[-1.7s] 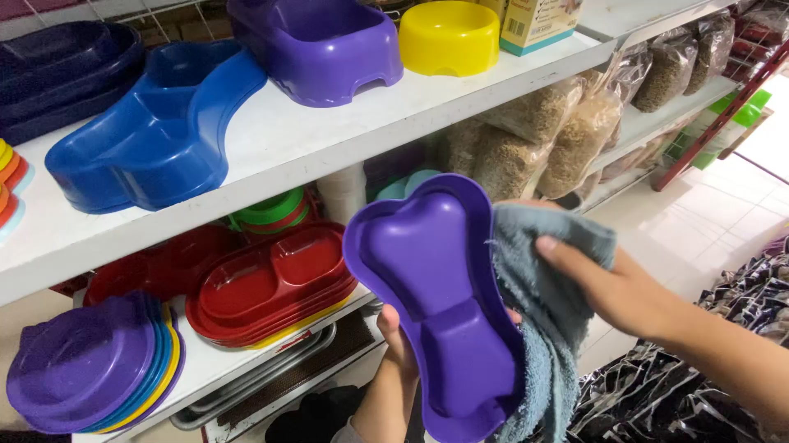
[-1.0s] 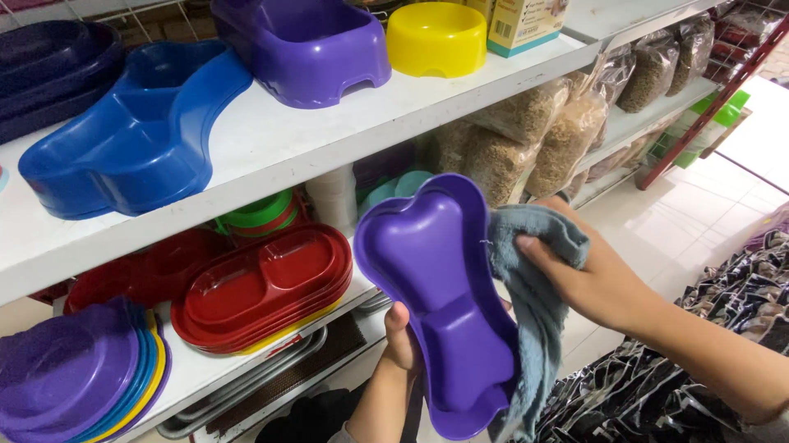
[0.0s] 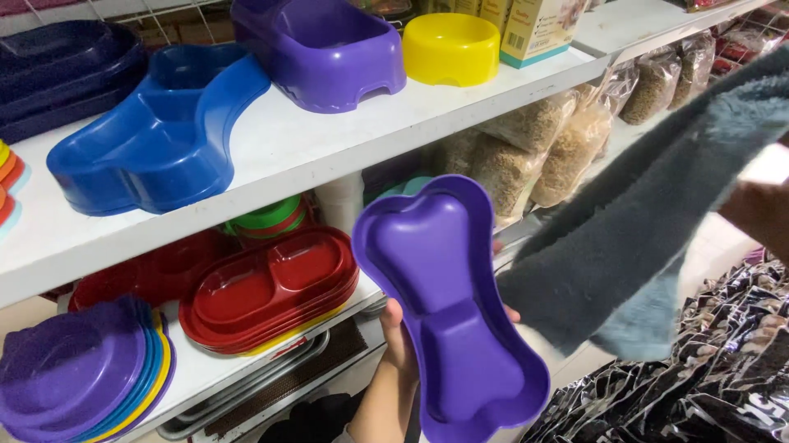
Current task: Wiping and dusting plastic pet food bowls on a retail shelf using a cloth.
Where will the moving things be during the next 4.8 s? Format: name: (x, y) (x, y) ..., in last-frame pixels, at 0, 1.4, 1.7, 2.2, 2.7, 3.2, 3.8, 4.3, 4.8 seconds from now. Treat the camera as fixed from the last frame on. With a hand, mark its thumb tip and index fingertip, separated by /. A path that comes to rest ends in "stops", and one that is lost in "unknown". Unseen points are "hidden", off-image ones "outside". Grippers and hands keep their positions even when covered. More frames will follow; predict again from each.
purple bone-shaped pet bowl: (446, 310) (454, 304) (441, 306) (443, 299) (427, 262) (284, 230) outside outside outside
blue bone-shaped pet bowl: (166, 116) (166, 116) (166, 116) (166, 116) (166, 116) (166, 116) (166, 116) (166, 116) (149, 107)
gray-blue cleaning cloth: (641, 234) (496, 329) (492, 317) (489, 320) (520, 251) (472, 287) (263, 275) (239, 270) (319, 244)
left hand: (388, 295)/(476, 238) (459, 343)/(466, 300) (433, 348)/(459, 292) (431, 335)/(458, 287) (364, 293)/(385, 238) (53, 288)/outside outside outside (102, 197)/(62, 139)
right hand: (708, 202)/(692, 139) (503, 413)/(504, 352) (488, 383)/(505, 342) (495, 425)/(483, 337) (535, 319)/(526, 270) (459, 204)/(472, 155) (70, 118)/outside (47, 156)/outside (221, 179)/(198, 143)

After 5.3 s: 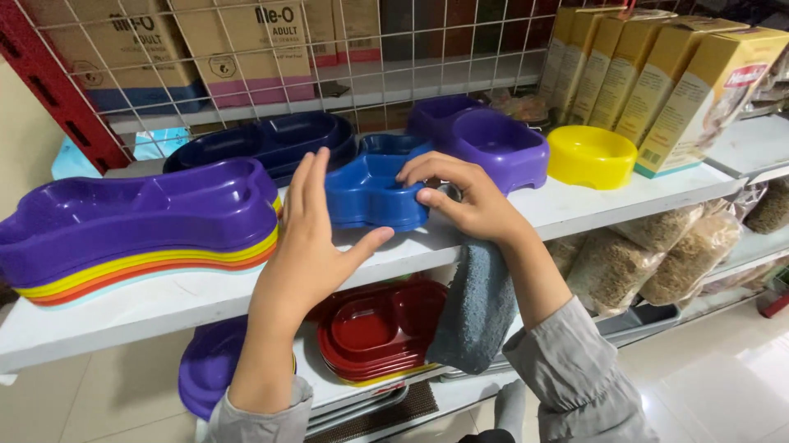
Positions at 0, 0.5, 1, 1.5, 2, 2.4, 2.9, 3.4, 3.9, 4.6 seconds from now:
blue bone-shaped pet bowl: (382, 182) (382, 182) (446, 114) (555, 318) (560, 331) (569, 337) (582, 362) (575, 328) (583, 324) (617, 436)
gray-blue cleaning cloth: (476, 302) (477, 304) (476, 310) outside outside (698, 418) (622, 327) (627, 364) outside outside
left hand: (387, 234)/(327, 152) (391, 250)/(323, 159) (381, 250)/(314, 159) (505, 380)/(577, 299) (554, 377)/(562, 337) (551, 360)/(577, 339) (561, 374)/(579, 354) (586, 391)/(565, 348) (576, 380)/(588, 334) (570, 407)/(681, 413)
right hand: (417, 196)/(409, 186) (421, 205)/(421, 196) (463, 236)/(474, 199) outside outside/(666, 384) (721, 382)/(691, 350) outside/(610, 349) (643, 431)/(608, 357) (681, 336)/(640, 323) (665, 331)/(645, 332)

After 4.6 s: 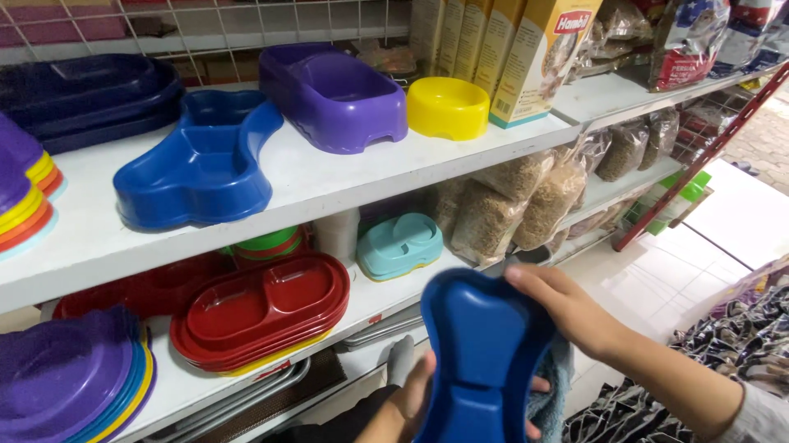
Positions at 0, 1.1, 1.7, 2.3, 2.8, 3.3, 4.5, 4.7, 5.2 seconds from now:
blue bone-shaped pet bowl: (478, 375) (465, 360) (446, 347) (441, 345) (464, 356) (426, 346) (443, 353) (438, 350) (480, 368)
gray-blue cleaning cloth: (555, 388) (480, 273) (552, 278) (445, 278) (464, 337) (477, 317) (446, 352) (479, 350) (475, 344)
left hand: (425, 358)/(528, 344) (411, 326)/(472, 321) (391, 306)/(468, 301) (385, 311)/(442, 298) (406, 331)/(446, 315) (373, 352)/(422, 311) (389, 348)/(433, 322) (384, 334)/(437, 305) (472, 371)/(485, 347)
right hand: (519, 272)/(508, 276) (486, 343)/(457, 300) (602, 228)/(582, 186) (478, 365)/(446, 311) (472, 421)/(454, 375) (464, 386)/(485, 330) (463, 400)/(451, 375) (498, 371)/(468, 356) (465, 381)/(477, 284)

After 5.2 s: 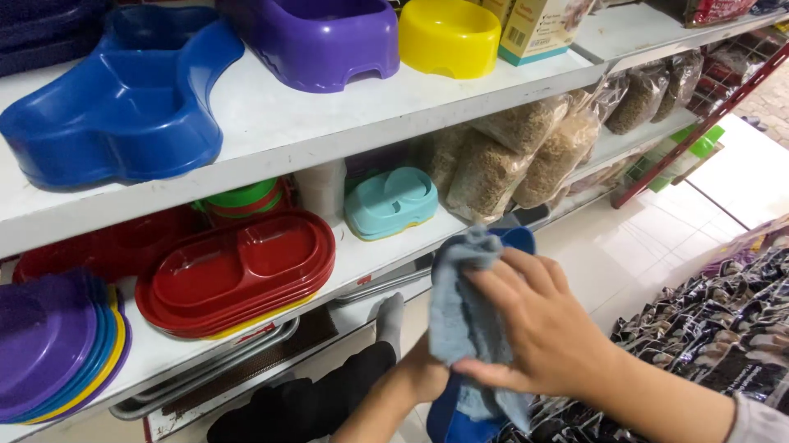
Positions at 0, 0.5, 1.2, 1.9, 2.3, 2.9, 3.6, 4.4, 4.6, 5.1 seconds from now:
blue bone-shaped pet bowl: (475, 338) (464, 325) (440, 306) (388, 305) (371, 300) (364, 301) (371, 305) (390, 307) stops
gray-blue cleaning cloth: (472, 326) (468, 363) (465, 321) (451, 344) (454, 359) (419, 393) (461, 401) (442, 387) (450, 369) (444, 358)
left hand: (465, 343)/(480, 316) (408, 307)/(465, 305) (459, 356)/(469, 320) (376, 331)/(422, 271) (299, 320)/(340, 262) (284, 336)/(363, 257) (286, 314)/(379, 248) (318, 318)/(394, 267) (318, 315)/(374, 267) (318, 313)/(364, 261)
right hand: (459, 364)/(478, 258) (470, 387)/(445, 381) (481, 351)/(478, 282) (472, 371)/(449, 313) (460, 365)/(459, 300) (450, 430)/(425, 404) (492, 390)/(472, 390) (485, 413)/(452, 405) (475, 430)/(429, 356) (454, 423)/(431, 321)

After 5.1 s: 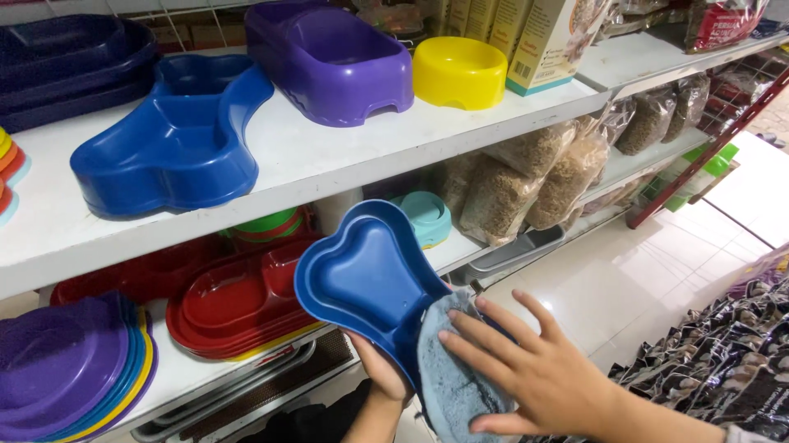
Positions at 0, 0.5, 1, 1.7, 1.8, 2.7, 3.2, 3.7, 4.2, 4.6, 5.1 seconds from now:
blue bone-shaped pet bowl: (401, 317) (400, 314) (403, 316) (398, 313) (398, 310) (423, 292) (418, 297) (425, 306) (489, 361) (477, 372) (470, 369)
gray-blue cleaning cloth: (459, 369) (462, 372) (464, 374) (456, 363) (463, 367) (515, 369) (501, 330) (517, 341) (541, 307) (500, 324) (549, 317)
left hand: (336, 326)/(380, 277) (338, 328)/(379, 280) (348, 347)/(375, 295) (341, 351)/(418, 272) (343, 353)/(423, 273) (416, 352)/(428, 293) (434, 355)/(427, 294) (460, 370)/(448, 302) (514, 389)/(507, 350) (492, 356)/(497, 333) (526, 392)/(498, 326)
right hand: (470, 435)/(446, 333) (463, 432)/(450, 344) (459, 418)/(458, 345) (488, 387)/(457, 329) (491, 389)/(463, 331) (534, 300)/(526, 255) (522, 292)/(508, 244) (534, 293)/(513, 240) (551, 286)/(505, 240) (510, 348)/(473, 317) (556, 292)/(522, 248)

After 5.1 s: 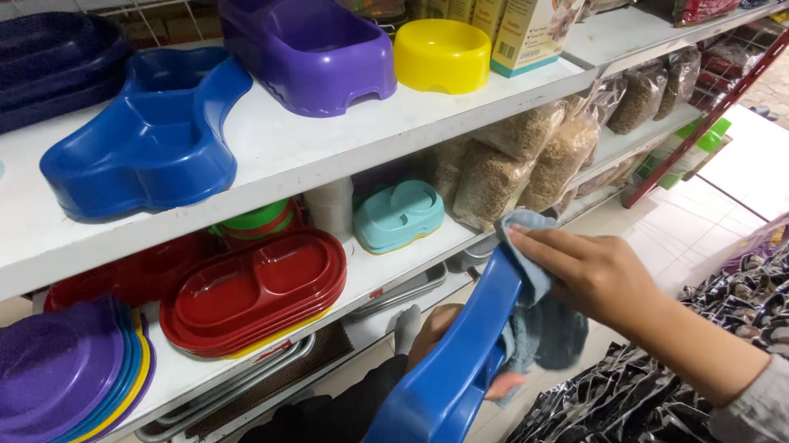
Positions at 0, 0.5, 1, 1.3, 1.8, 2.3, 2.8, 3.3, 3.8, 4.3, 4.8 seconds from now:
blue bone-shaped pet bowl: (462, 357) (432, 340) (449, 331) (450, 337) (443, 311) (417, 296) (370, 296) (374, 301) (396, 304) (379, 293) (400, 293)
gray-blue cleaning cloth: (540, 302) (517, 351) (509, 348) (511, 345) (487, 341) (471, 366) (461, 348) (468, 311) (477, 359) (464, 347) (444, 361)
left hand: (520, 377)/(489, 313) (512, 381)/(485, 304) (519, 409)/(485, 289) (508, 435)/(484, 363) (488, 410)/(482, 355) (428, 361)/(437, 296) (347, 311)/(365, 270) (347, 313)/(359, 270) (406, 352)/(412, 296) (367, 342)/(423, 312) (415, 355)/(436, 298)
right hand: (546, 276)/(510, 233) (525, 343)/(462, 277) (511, 320)/(478, 256) (510, 330)/(461, 286) (487, 356)/(426, 335) (483, 380)/(436, 333) (487, 373)/(439, 328) (499, 324)/(450, 290) (509, 369)/(450, 317) (470, 361)/(441, 313) (490, 389)/(440, 335)

